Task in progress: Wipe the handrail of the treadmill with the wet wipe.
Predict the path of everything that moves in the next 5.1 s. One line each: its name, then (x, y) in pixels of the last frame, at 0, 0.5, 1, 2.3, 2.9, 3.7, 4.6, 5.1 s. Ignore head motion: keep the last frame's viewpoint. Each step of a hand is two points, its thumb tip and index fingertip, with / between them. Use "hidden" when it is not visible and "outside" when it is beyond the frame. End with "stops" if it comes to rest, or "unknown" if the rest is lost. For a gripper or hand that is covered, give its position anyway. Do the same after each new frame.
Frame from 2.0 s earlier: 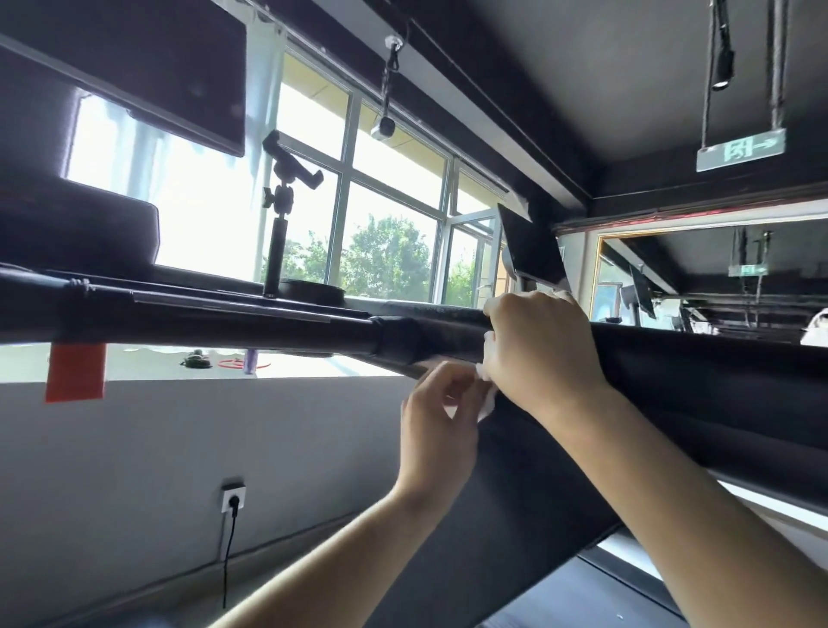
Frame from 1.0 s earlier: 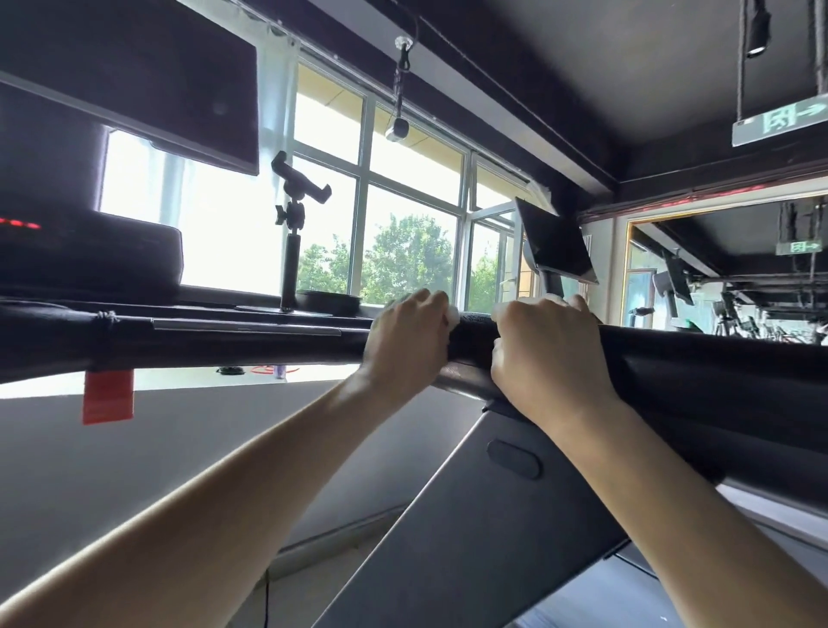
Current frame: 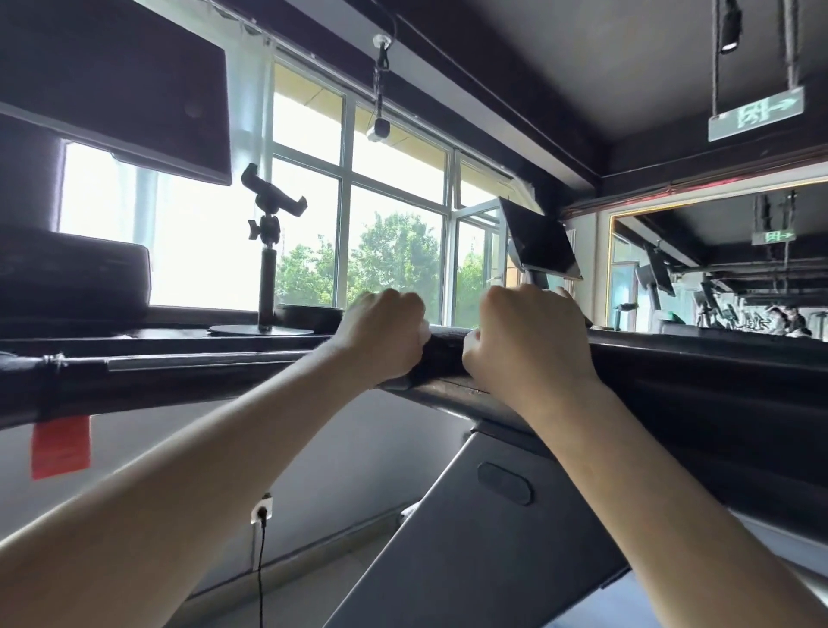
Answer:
white wet wipe: (424, 329) (391, 322) (397, 329) (383, 318) (364, 326) (404, 376) (389, 381) (360, 342)
left hand: (411, 320)/(409, 336) (382, 321)/(365, 327) (386, 327)/(388, 344) (362, 339)/(359, 344) (368, 346)/(365, 351) (370, 344)/(371, 345) (373, 334)/(365, 348) (369, 341)/(364, 350)
right hand: (492, 325)/(503, 338) (468, 304)/(480, 293) (488, 314)/(477, 331) (397, 314)/(393, 318) (389, 320)/(386, 333) (395, 389)/(392, 367) (392, 394)/(396, 363) (392, 366)/(381, 352)

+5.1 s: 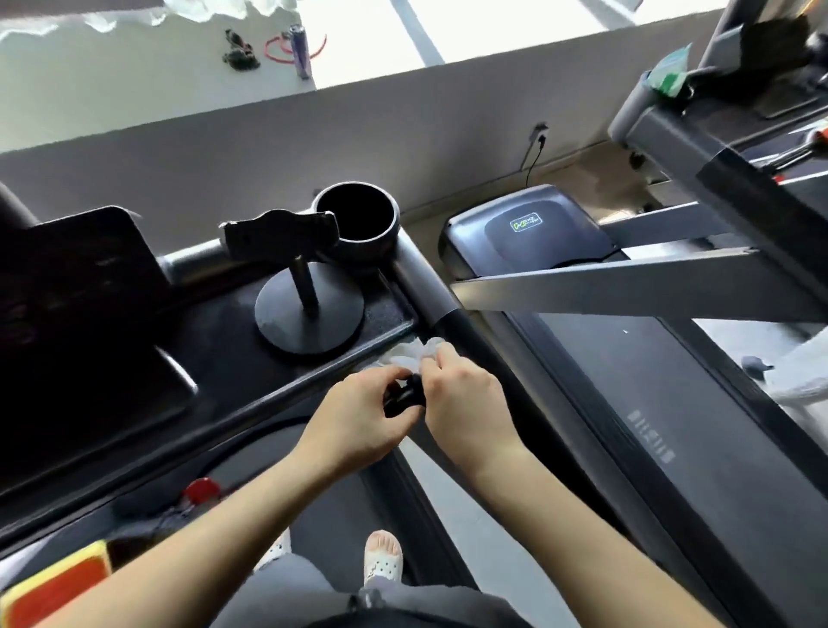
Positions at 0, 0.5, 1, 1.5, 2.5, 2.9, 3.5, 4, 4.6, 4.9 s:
white wet wipe: (414, 354) (403, 364) (427, 359) (420, 355) (422, 347) (420, 356) (440, 388) (454, 391) (427, 368) (419, 402)
left hand: (421, 403)/(416, 391) (407, 394)/(406, 387) (427, 366)/(432, 381) (412, 357)/(408, 389) (427, 354)/(431, 375) (420, 362)/(416, 386) (433, 438)/(426, 446) (434, 384)/(430, 383) (413, 375)/(406, 375) (412, 422)/(397, 398)
right hand: (442, 406)/(434, 391) (448, 390)/(445, 394) (454, 362)/(435, 362) (448, 404)/(431, 409) (443, 406)/(432, 430) (442, 409)/(430, 426) (445, 436)/(422, 432) (457, 421)/(456, 407) (458, 372)/(449, 361) (451, 412)/(447, 415)

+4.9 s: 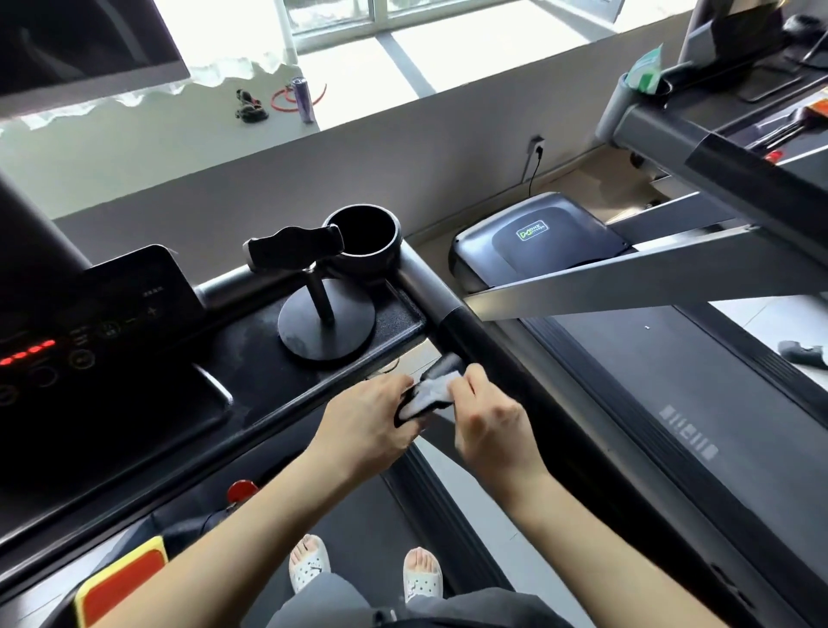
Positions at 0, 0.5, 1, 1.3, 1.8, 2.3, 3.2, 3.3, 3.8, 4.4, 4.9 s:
white wet wipe: (432, 394) (424, 379) (415, 382) (395, 392) (390, 384) (365, 405) (386, 417) (378, 426) (450, 409) (418, 436) (452, 416)
left hand: (428, 414)/(412, 393) (386, 451)/(367, 424) (372, 461)/(357, 429) (371, 459)/(356, 430) (381, 453)/(355, 428) (379, 453)/(353, 431) (371, 465)/(364, 427) (368, 469)/(363, 423) (360, 466)/(353, 452) (361, 464)/(359, 451) (359, 461)/(342, 461)
right hand: (463, 400)/(460, 404) (454, 392)/(446, 386) (442, 400)/(436, 397) (432, 410)/(423, 410) (409, 376)/(414, 379) (391, 389)/(395, 395) (411, 433)/(406, 400) (404, 439)/(399, 406) (435, 420)/(421, 422) (446, 417)/(393, 416) (471, 416)/(434, 402)

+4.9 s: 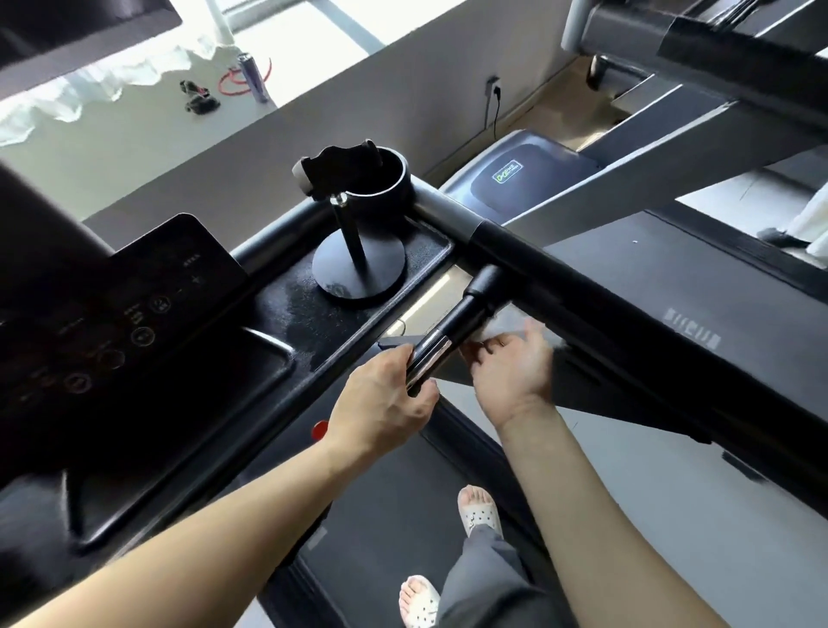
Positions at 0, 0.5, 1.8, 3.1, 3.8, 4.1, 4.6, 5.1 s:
white wet wipe: (499, 325) (463, 299) (456, 305) (475, 336) (453, 336) (457, 337) (464, 339) (470, 340)
left hand: (428, 378)/(413, 381) (428, 377)/(418, 376) (432, 366)/(405, 374) (422, 386)/(386, 386) stops
right hand: (519, 318)/(478, 319) (475, 304)/(460, 303) (447, 304)/(480, 294) (464, 343)/(465, 322) (473, 351)/(472, 340) (456, 349)/(445, 339) (479, 326)/(466, 317) (462, 337)/(450, 321)

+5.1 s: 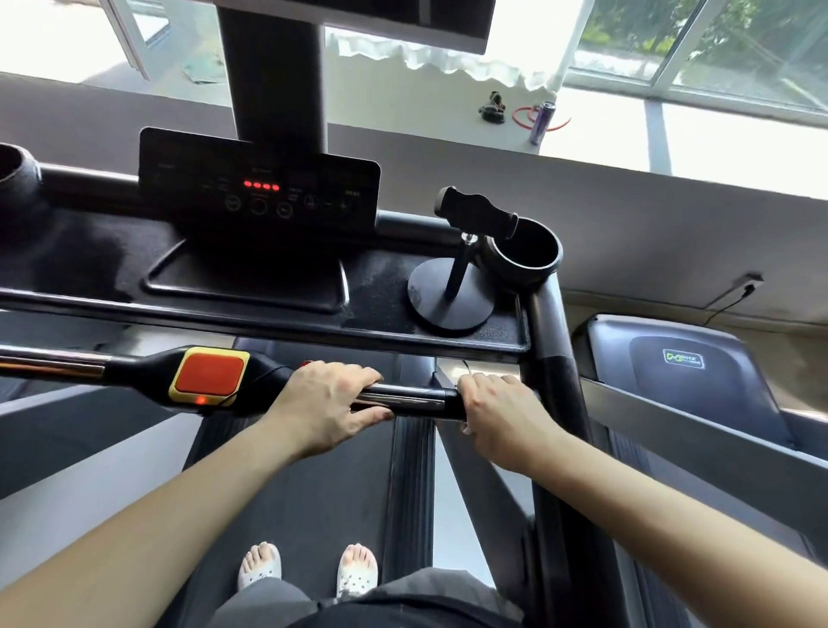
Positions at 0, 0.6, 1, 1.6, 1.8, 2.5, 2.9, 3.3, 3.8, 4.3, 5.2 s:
white wet wipe: (463, 425) (440, 416) (447, 373) (398, 386) (415, 388) (393, 399) (384, 402) (387, 380) (377, 389) (389, 395) (404, 408)
left hand: (389, 408)/(375, 384) (390, 407)/(374, 383) (370, 412)/(360, 369) (341, 414)/(329, 377) (338, 411)/(329, 375) (340, 410)/(331, 374) (343, 407)/(330, 375) (346, 408)/(331, 379) (352, 416)/(328, 390) (341, 416)/(331, 385) (334, 418)/(328, 383)
right hand: (460, 416)/(464, 395) (429, 432)/(433, 389) (475, 358)/(468, 352) (413, 386)/(400, 383) (432, 395)/(420, 389) (415, 377)/(418, 394) (394, 374)/(414, 393) (404, 386)/(405, 395) (382, 399)/(386, 404) (408, 411)/(408, 414) (398, 413)/(385, 417)

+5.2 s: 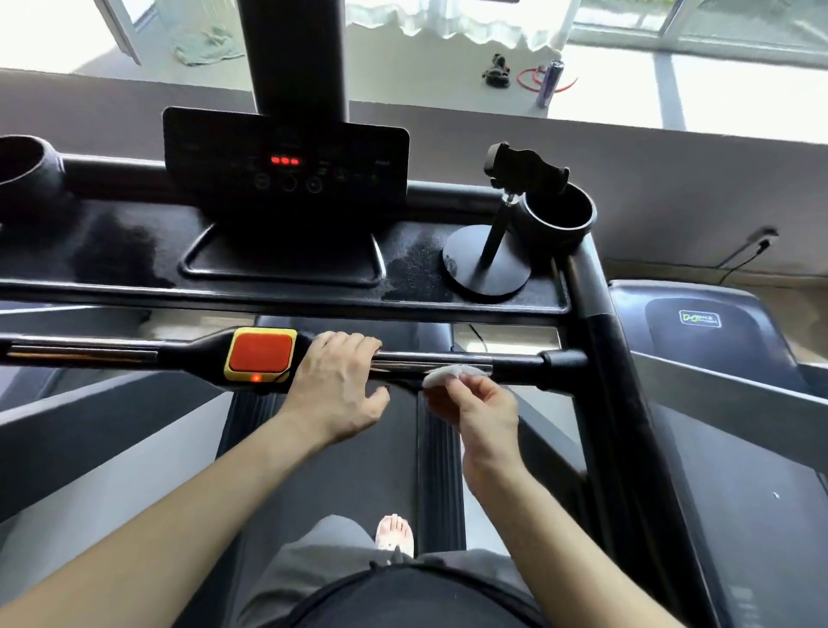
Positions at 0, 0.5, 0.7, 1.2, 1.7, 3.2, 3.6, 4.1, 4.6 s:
white wet wipe: (452, 375) (444, 383) (473, 390) (457, 388) (440, 389) (448, 374) (384, 359) (419, 351) (427, 346)
left hand: (384, 390)/(372, 356) (379, 393)/(369, 353) (378, 396)/(369, 354) (377, 395)/(368, 356) (377, 395)/(368, 356) (355, 369)/(347, 343) stops
right hand: (446, 381)/(433, 385) (442, 395)/(438, 387) (467, 399)/(472, 384) (454, 399)/(464, 382) (444, 383)/(454, 383) (446, 373)/(468, 372) (385, 350)/(387, 362) (420, 352)/(423, 366) (432, 337)/(445, 362)

